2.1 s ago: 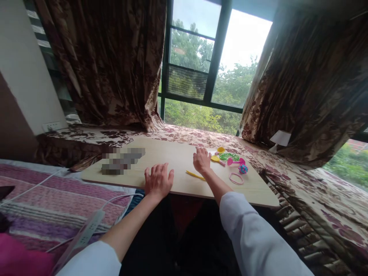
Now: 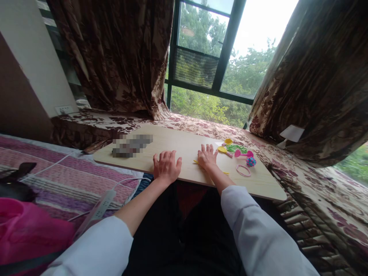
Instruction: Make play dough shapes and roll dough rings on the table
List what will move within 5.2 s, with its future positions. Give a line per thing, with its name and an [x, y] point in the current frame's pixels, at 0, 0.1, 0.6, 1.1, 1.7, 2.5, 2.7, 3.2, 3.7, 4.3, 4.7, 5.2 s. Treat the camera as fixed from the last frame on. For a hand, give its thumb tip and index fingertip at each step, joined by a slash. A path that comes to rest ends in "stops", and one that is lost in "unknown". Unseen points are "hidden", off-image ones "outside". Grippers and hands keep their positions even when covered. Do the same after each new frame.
yellow play dough rope: [210, 168] [210, 170] [211, 168] [208, 166] [209, 165] [212, 161] [207, 168] [211, 173] stops
left hand: [180, 159]/[177, 152] [180, 159]/[177, 152] [180, 159]/[177, 152] [180, 159]/[177, 152] [180, 159]/[177, 152] [197, 158]/[198, 162] [189, 163]/[190, 167] [205, 188]/[205, 170] [204, 193]/[205, 169] [201, 195]/[204, 171] [212, 191]/[213, 168] [215, 193]/[217, 173]
right hand: [200, 151]/[203, 145] [198, 154]/[201, 148] [200, 152]/[202, 146] [203, 150]/[206, 144] [201, 149]/[204, 142] [224, 169]/[219, 169] [221, 173]/[217, 174] [211, 192]/[211, 174] [211, 198]/[213, 172] [214, 198]/[214, 172] [223, 193]/[222, 170] [230, 190]/[222, 173]

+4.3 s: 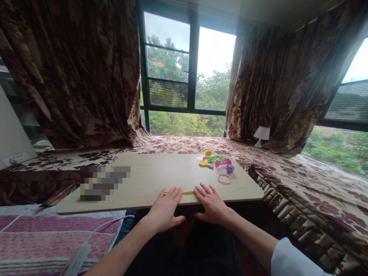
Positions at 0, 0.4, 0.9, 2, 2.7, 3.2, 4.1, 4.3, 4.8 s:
left hand: [184, 217]/[184, 190] [193, 210]/[192, 186] [197, 210]/[197, 189] [196, 205]/[201, 190] [186, 206]/[191, 186] [184, 208]/[192, 188] [183, 204]/[191, 189] [182, 206]/[190, 190] [181, 203]/[189, 186]
right hand: [197, 216]/[193, 189] [204, 208]/[201, 185] [211, 203]/[202, 188] [212, 202]/[202, 189] [209, 207]/[199, 188] [207, 211]/[199, 190] [205, 210]/[199, 190] [205, 211]/[199, 190] [203, 204]/[196, 185]

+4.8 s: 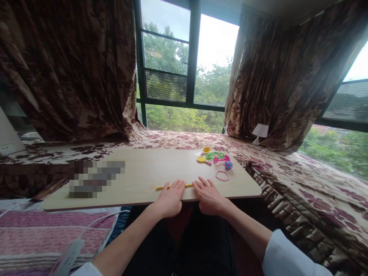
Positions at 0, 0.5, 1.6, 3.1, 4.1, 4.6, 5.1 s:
left hand: [177, 201]/[186, 183] [179, 205]/[186, 185] [194, 199]/[187, 184] [190, 213]/[188, 187] [192, 208]/[190, 188] [183, 208]/[189, 188] [182, 202]/[190, 183]
right hand: [200, 203]/[193, 182] [198, 205]/[192, 184] [197, 197]/[193, 187] [198, 195]/[192, 187] [207, 197]/[198, 191] [205, 196]/[198, 188] [210, 189]/[202, 181]

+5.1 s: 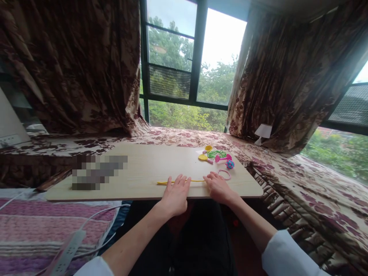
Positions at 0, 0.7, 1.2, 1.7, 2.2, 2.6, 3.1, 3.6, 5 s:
yellow play dough rope: [187, 181] [187, 184] [176, 184] [173, 185] [174, 185] [172, 184] [173, 184] [177, 182] [176, 188]
left hand: [184, 199]/[191, 180] [176, 191]/[184, 175] [160, 192]/[168, 180] [154, 201]/[166, 183] [152, 205]/[164, 184] [153, 202]/[164, 182] [155, 199]/[165, 179] [163, 201]/[171, 183] [152, 209]/[162, 187]
right hand: [211, 188]/[204, 179] [208, 188]/[202, 180] [179, 187]/[173, 182] [176, 188]/[172, 184] [177, 188]/[173, 184] [179, 187]/[174, 184] [179, 187]/[175, 185] [179, 188]/[175, 186] [177, 195]/[169, 188]

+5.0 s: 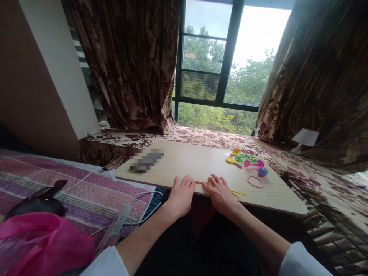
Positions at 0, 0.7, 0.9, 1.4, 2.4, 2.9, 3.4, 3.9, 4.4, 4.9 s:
left hand: [189, 198]/[196, 180] [189, 194]/[197, 178] [186, 197]/[197, 181] [186, 191]/[195, 177] [184, 194]/[192, 178] [181, 195]/[192, 179] [189, 191]/[198, 178] [192, 191]/[199, 177] [194, 189]/[202, 178] [195, 187]/[202, 178]
right hand: [211, 190]/[203, 182] [210, 184]/[204, 179] [214, 191]/[205, 183] [206, 181]/[202, 178] [202, 184]/[198, 181] [206, 186]/[199, 180] [213, 186]/[203, 179] [210, 181]/[205, 179] stops

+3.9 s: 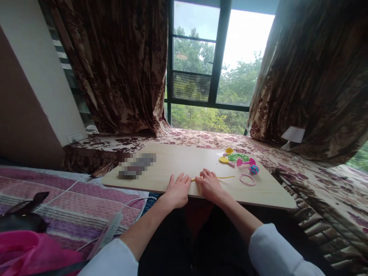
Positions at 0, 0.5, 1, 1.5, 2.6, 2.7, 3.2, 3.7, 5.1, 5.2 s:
yellow play dough rope: [202, 179] [201, 180] [202, 180] [200, 180] [199, 182] [199, 185] [199, 188] [201, 183] [204, 186] [204, 184]
left hand: [184, 196]/[192, 180] [186, 193]/[194, 181] [188, 191]/[195, 181] [177, 182]/[180, 181] [165, 189]/[176, 181] [163, 190]/[176, 182] [160, 195]/[175, 185] [174, 185]/[181, 176] [217, 209]/[215, 187] [218, 206]/[215, 186]
right hand: [202, 184]/[197, 182] [202, 185]/[196, 181] [202, 186]/[196, 180] [228, 183]/[222, 183] [230, 190]/[225, 185] [234, 194]/[225, 187] [237, 197]/[226, 187] [234, 192]/[227, 187] [225, 196]/[220, 190] [225, 193]/[221, 190]

